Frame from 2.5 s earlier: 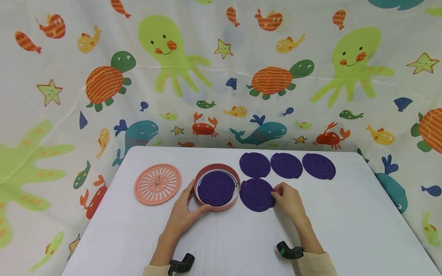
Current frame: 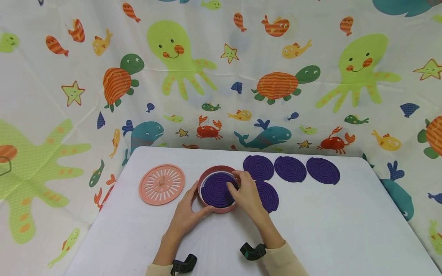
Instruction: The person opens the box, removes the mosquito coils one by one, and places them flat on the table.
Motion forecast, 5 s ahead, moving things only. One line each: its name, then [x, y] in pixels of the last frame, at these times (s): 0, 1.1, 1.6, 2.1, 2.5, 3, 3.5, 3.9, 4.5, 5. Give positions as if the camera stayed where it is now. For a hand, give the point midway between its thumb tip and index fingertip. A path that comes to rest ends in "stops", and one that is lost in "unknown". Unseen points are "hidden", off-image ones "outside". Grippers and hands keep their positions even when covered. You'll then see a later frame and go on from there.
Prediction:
right hand: [226, 179] [220, 184] [219, 184] [218, 185] [220, 185] [225, 183] [226, 183] [225, 185] stops

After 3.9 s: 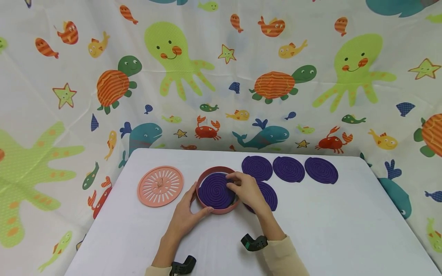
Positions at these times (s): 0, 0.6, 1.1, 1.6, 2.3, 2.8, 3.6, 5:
purple spiral mosquito coil: [217, 191] [217, 190] [217, 189] [217, 189] [218, 185] [222, 182] [232, 181] [258, 177]
right hand: [223, 183] [223, 185] [222, 186] [221, 185] [225, 181] [230, 179] [241, 180] [270, 181]

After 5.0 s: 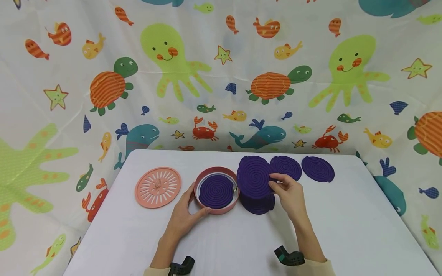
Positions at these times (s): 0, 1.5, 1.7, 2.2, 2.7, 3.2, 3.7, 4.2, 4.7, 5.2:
purple spiral mosquito coil: [255, 177] [289, 181] [290, 184] [292, 188] [292, 192] [292, 194] [293, 197] stops
right hand: [267, 181] [300, 184] [302, 185] [302, 189] [301, 192] [303, 195] [304, 199] stops

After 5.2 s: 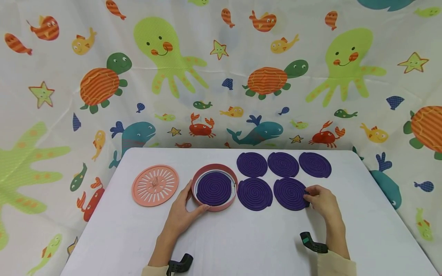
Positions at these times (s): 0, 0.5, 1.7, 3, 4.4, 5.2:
right hand: [304, 195] [304, 196] [305, 188] [300, 177] [293, 172] [279, 171]

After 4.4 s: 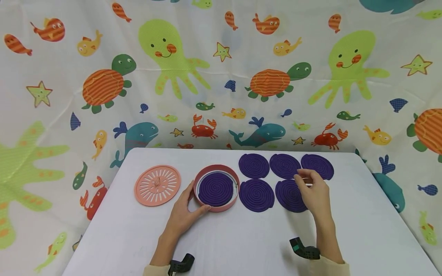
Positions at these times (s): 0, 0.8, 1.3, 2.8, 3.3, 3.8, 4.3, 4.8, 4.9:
right hand: [294, 174] [281, 172] [269, 170] [237, 168] [226, 170] [219, 173] [216, 178] [212, 179] [212, 179]

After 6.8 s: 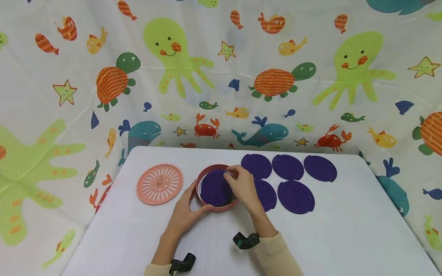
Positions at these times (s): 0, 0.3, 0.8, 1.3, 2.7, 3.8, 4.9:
purple spiral mosquito coil: [217, 188] [218, 188] [217, 188] [217, 188] [238, 176] [287, 173] [329, 180]
right hand: [221, 173] [221, 174] [220, 181] [221, 183] [248, 175] [296, 175] [340, 183]

